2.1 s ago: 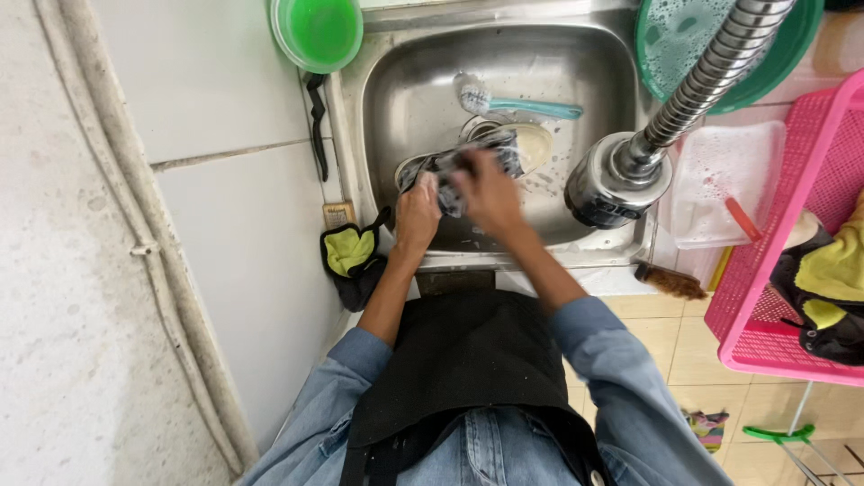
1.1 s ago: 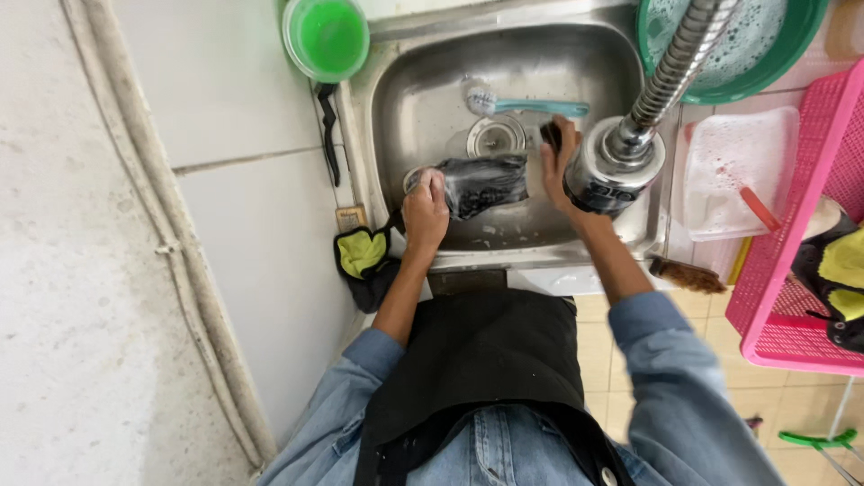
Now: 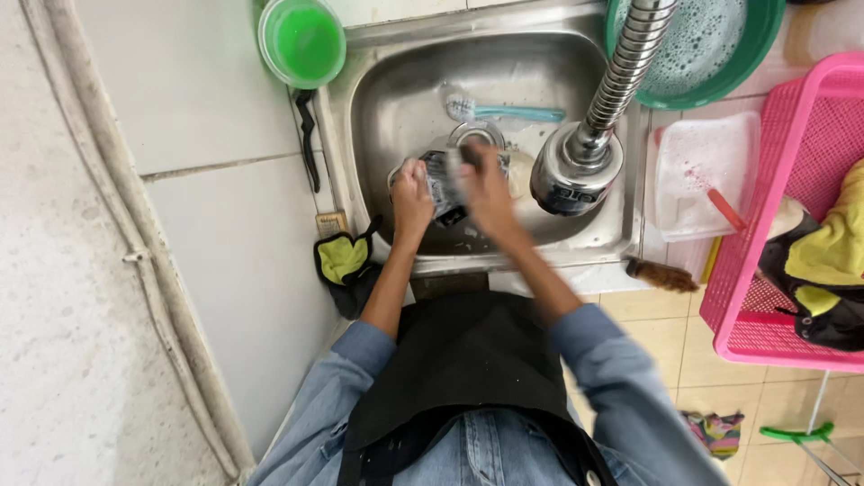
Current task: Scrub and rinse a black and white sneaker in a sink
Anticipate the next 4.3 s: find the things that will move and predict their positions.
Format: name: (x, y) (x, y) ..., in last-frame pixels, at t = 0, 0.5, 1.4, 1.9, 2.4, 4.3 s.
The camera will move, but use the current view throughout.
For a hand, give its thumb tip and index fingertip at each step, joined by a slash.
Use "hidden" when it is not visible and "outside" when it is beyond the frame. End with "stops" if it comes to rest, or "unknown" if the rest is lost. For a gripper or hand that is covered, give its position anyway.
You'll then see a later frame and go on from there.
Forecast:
black and white sneaker: (451, 184) (450, 184) (466, 174) (458, 171) (472, 166) (460, 156)
dark scrub brush with white bristles: (464, 165) (469, 168) (433, 190) (442, 221) (416, 142) (511, 156)
left hand: (415, 164)/(427, 166) (417, 164)/(415, 162) (421, 161)/(424, 157) (423, 149)/(420, 140) (407, 142)/(421, 135) (449, 167)/(436, 154)
right hand: (462, 163)/(469, 143) (468, 173)/(475, 141) (424, 202)/(436, 178) (436, 224)/(436, 206) (413, 134)/(424, 114) (540, 176)/(516, 155)

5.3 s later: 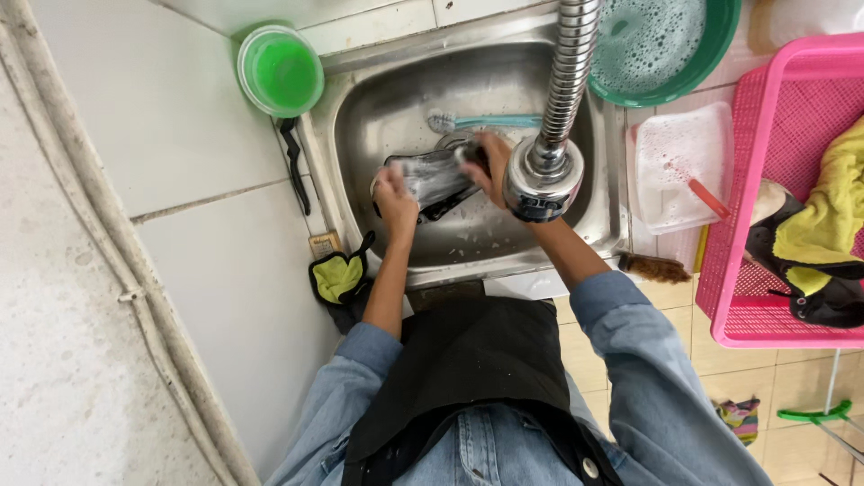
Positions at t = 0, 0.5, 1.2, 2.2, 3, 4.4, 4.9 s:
black and white sneaker: (435, 180) (447, 183) (441, 198) (459, 201) (442, 213) (433, 217) (451, 203)
dark scrub brush with white bristles: (474, 159) (497, 177) (473, 171) (513, 200) (541, 199) hidden hidden
chrome tap lever: hidden hidden hidden hidden (471, 10) (522, 45) hidden
left hand: (399, 165)/(396, 168) (410, 169)/(404, 171) (421, 195)/(410, 212) (424, 184)/(419, 177) (506, 225)/(488, 199) (468, 173)/(483, 167) (468, 195)/(453, 204)
right hand: (467, 160)/(480, 141) (488, 197)/(489, 186) (484, 167)/(474, 149) (512, 215)/(517, 204) (473, 29)/outside (483, 220)/(470, 234) (496, 208)/(491, 222)

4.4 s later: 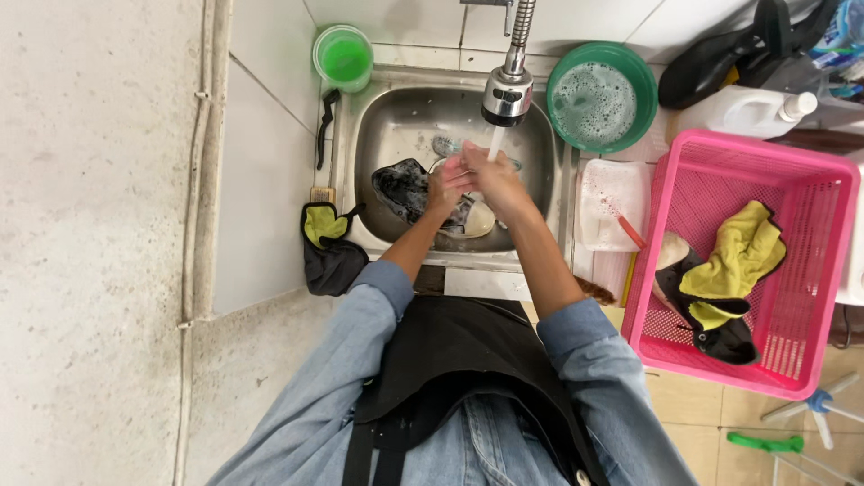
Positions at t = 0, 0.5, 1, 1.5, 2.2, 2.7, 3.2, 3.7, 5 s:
black and white sneaker: (419, 196) (434, 203) (419, 197) (425, 191) (426, 190) (435, 214) (447, 200) (441, 199) (468, 183)
left hand: (455, 165)/(466, 165) (449, 200)/(435, 204) (462, 210)/(450, 203) (468, 170)/(457, 169) (461, 150)/(454, 152) (412, 184)/(414, 187) (414, 191)/(416, 182) (445, 227)/(427, 168) (475, 212)/(452, 165)
right hand: (461, 142)/(449, 161) (471, 152)/(465, 172) (458, 156)/(453, 169) (457, 138)/(446, 161) (458, 142)/(452, 173) (454, 154)/(454, 170) (464, 169)/(508, 131) (440, 214)/(440, 197) (476, 139)/(467, 144)

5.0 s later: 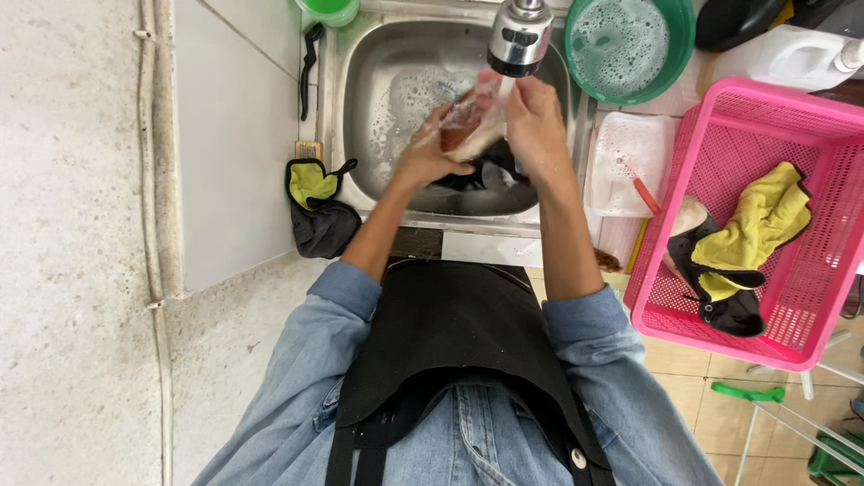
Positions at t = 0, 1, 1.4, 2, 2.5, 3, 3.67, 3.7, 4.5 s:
black and white sneaker: (473, 135) (431, 157) (434, 148) (452, 163) (425, 151) (433, 154) (435, 168) (435, 168) (434, 157)
left hand: (480, 169)/(455, 113) (435, 157)/(416, 108) (429, 144)/(415, 102) (458, 183)/(459, 157) (387, 156)/(374, 125) (426, 148)/(418, 155) (419, 119)/(415, 154) (421, 118)/(416, 151) (406, 139)/(401, 136)
right hand: (484, 87)/(473, 92) (444, 161)/(439, 140) (466, 149)/(450, 126) (451, 120)/(451, 121) (445, 127)/(440, 129) (464, 100)/(448, 115) (476, 187)/(480, 186) (478, 187)/(482, 188) (448, 110)/(440, 125)

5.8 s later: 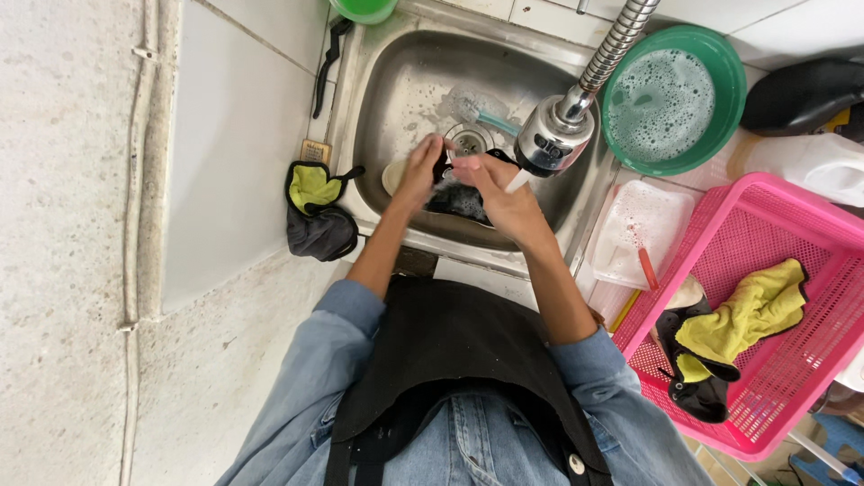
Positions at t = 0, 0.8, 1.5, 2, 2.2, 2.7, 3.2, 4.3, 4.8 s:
black and white sneaker: (448, 192) (449, 185) (440, 167) (436, 164) (445, 164) (438, 174) stops
teal long-handled brush: (493, 120) (493, 120) (493, 120) (493, 120) (494, 123) (481, 199) (492, 216) (494, 235) (482, 202)
left hand: (449, 144)/(452, 145) (451, 215)/(449, 176) (494, 200)/(482, 202) (482, 209)/(481, 192) (479, 207)/(483, 180) (472, 179)/(483, 165) (480, 145)/(484, 173) (493, 192)/(473, 190) (502, 203)/(477, 169)
right hand: (469, 157)/(447, 163) (473, 183)/(480, 166) (473, 170)/(468, 173) (465, 151)/(469, 140) (487, 138)/(505, 117) (490, 205)/(485, 206) (500, 208)/(500, 218) (490, 230)/(496, 202) (476, 222)/(505, 180)

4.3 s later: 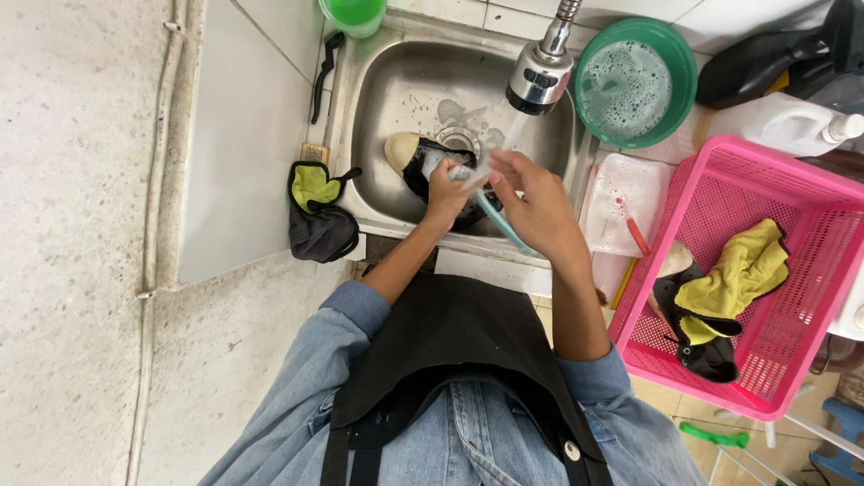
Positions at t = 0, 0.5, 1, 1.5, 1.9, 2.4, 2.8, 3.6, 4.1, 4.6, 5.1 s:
black and white sneaker: (425, 167) (425, 167) (425, 167) (425, 167) (425, 167) (441, 176) (438, 178) (442, 179) (447, 187) (446, 185) (440, 187)
teal long-handled brush: (491, 212) (477, 180) (480, 184) (477, 193) (472, 188) (457, 164) (443, 158) (442, 169) (456, 168) (452, 159) (429, 166)
chrome flexible faucet spray head: (539, 77) (539, 77) (523, 74) (521, 67) stops
left hand: (487, 173)/(467, 175) (496, 179)/(469, 156) (490, 185)/(477, 170) (466, 152)/(465, 155) (465, 171)/(453, 163) (428, 184)/(428, 127) (432, 176)/(427, 128) (428, 190)/(424, 132) (423, 196)/(427, 143) (420, 192)/(422, 140) (415, 196)/(423, 140)
right hand: (492, 174)/(494, 153) (481, 152)/(502, 117) (487, 128)/(561, 63) (494, 211)/(496, 182) (484, 208)/(483, 196) (460, 174)/(457, 165) (455, 175)/(456, 163) (452, 177)/(449, 172) (472, 188)/(479, 196) (468, 169)/(469, 171) (440, 176)/(440, 173)

